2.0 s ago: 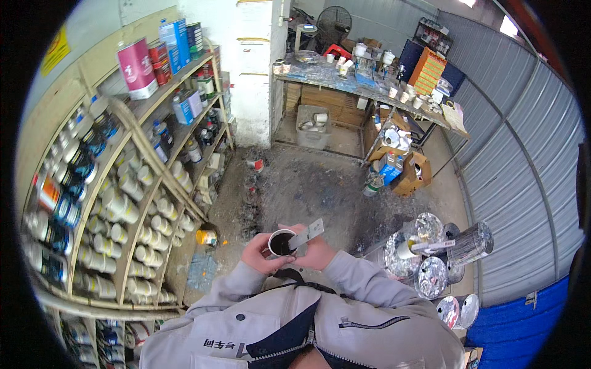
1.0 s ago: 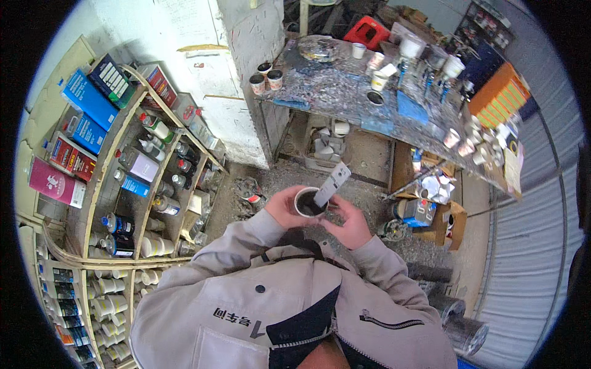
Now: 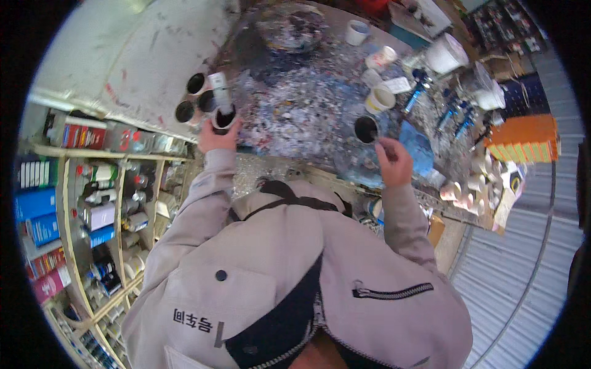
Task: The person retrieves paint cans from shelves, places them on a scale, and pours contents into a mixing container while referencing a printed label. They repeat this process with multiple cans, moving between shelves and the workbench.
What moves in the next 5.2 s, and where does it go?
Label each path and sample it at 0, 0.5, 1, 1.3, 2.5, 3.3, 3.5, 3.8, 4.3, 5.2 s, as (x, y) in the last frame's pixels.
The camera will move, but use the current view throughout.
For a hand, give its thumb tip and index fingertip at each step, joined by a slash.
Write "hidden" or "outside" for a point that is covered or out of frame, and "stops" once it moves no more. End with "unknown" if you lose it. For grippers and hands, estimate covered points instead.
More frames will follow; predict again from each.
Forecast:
yellow paper mixing cup: (380, 99) (381, 98) (365, 80) (310, 13) (289, 12) stops
fan deck of printed formula cards: (389, 85) (389, 85) (389, 85) (387, 86) (382, 88) (266, 146) (256, 161) (236, 181) (243, 174) (231, 212)
left hand: (240, 120)/(219, 117) (234, 136)/(210, 127) (223, 209)/(204, 209) (230, 237)/(216, 240) (208, 192)/(208, 195) (268, 175)/(258, 163) (266, 193)/(251, 176) (249, 210)/(232, 198) (255, 202)/(238, 191) (240, 258)/(239, 250)
right hand: (379, 149)/(383, 141) (368, 112)/(386, 103) (361, 93)/(374, 77) (307, 26)/(320, 14) (371, 94)/(377, 94) (306, 30)/(305, 34) outside outside outside (248, 213)/(233, 201)

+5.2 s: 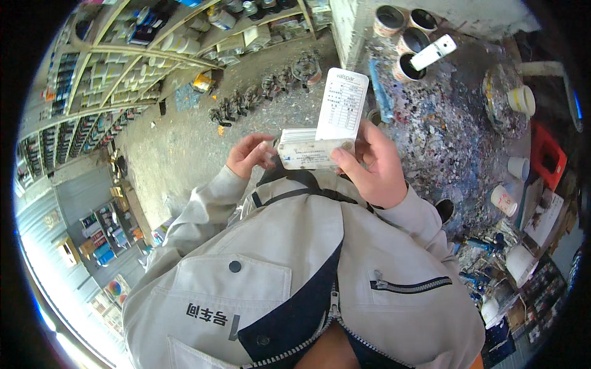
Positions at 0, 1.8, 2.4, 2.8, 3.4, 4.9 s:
fan deck of printed formula cards: (328, 131) (374, 120) (234, 120) (160, 135) (136, 120) (198, 141)
red and white paint can with pouring lid: (307, 70) (307, 70) (307, 70) hidden hidden (300, 87)
left hand: (261, 148)/(267, 140) (230, 211)/(232, 213) (186, 177)/(191, 178) (143, 157)/(142, 148) (130, 118)/(135, 116) (194, 143)/(197, 145)
right hand: (338, 152)/(338, 125) (346, 123)/(361, 115) (240, 134)/(242, 116) (162, 143)/(162, 128) (137, 124)/(141, 116) (314, 85)/(310, 91)

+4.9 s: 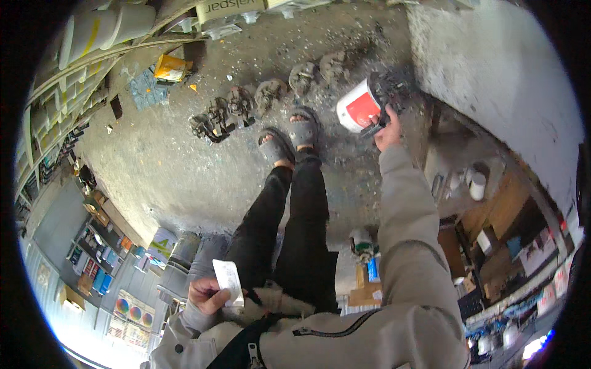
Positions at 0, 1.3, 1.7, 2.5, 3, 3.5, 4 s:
fan deck of printed formula cards: (228, 282) outside hidden outside hidden hidden hidden
red and white paint can with pouring lid: (368, 103) outside outside (514, 361) hidden hidden hidden
right hand: (393, 107)/(382, 112) outside outside unknown

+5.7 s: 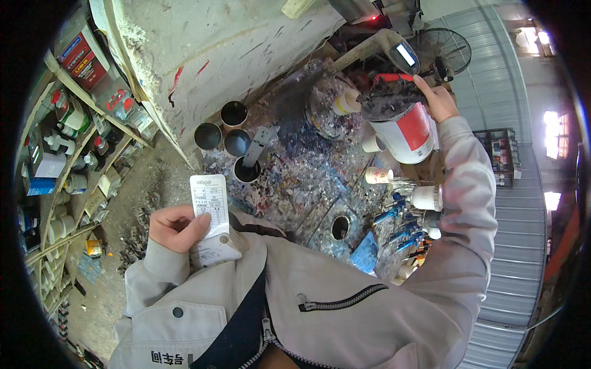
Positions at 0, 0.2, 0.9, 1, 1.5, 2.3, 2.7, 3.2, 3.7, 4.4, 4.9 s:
right hand: (416, 79)/(426, 104) (418, 81)/(426, 106) (422, 81)/(427, 105) (417, 81)/(426, 106) (424, 87)/(426, 103) (418, 84)/(425, 109) (426, 86)/(427, 104) (418, 81)/(424, 104) (426, 86)/(425, 105) (417, 82)/(423, 111) (424, 87)/(425, 106)

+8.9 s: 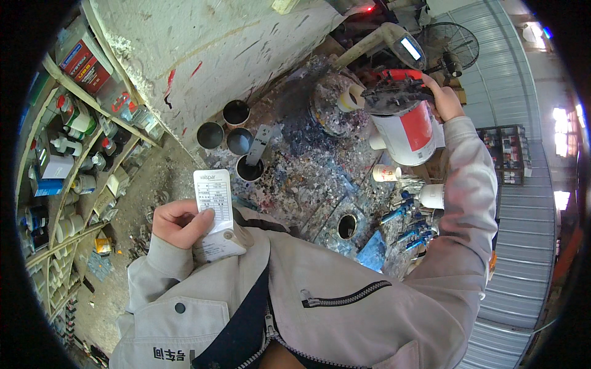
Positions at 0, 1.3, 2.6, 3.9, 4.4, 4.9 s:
fan deck of printed formula cards: (216, 217) (215, 218) (216, 219) (217, 219) (250, 237) (260, 283)
red and white paint can with pouring lid: (403, 125) (402, 125) (404, 127) (404, 130) (389, 171) (363, 232)
left hand: (208, 214)/(211, 211) (208, 215)/(211, 211) (208, 217)/(212, 212) (209, 218)/(212, 212) (243, 241)/(238, 240) (256, 284)/(253, 280)
right hand: (425, 77)/(433, 106) (424, 76)/(435, 106) (426, 77)/(435, 107) (431, 85)/(438, 114) (459, 187)/(440, 188) (421, 244)/(405, 246)

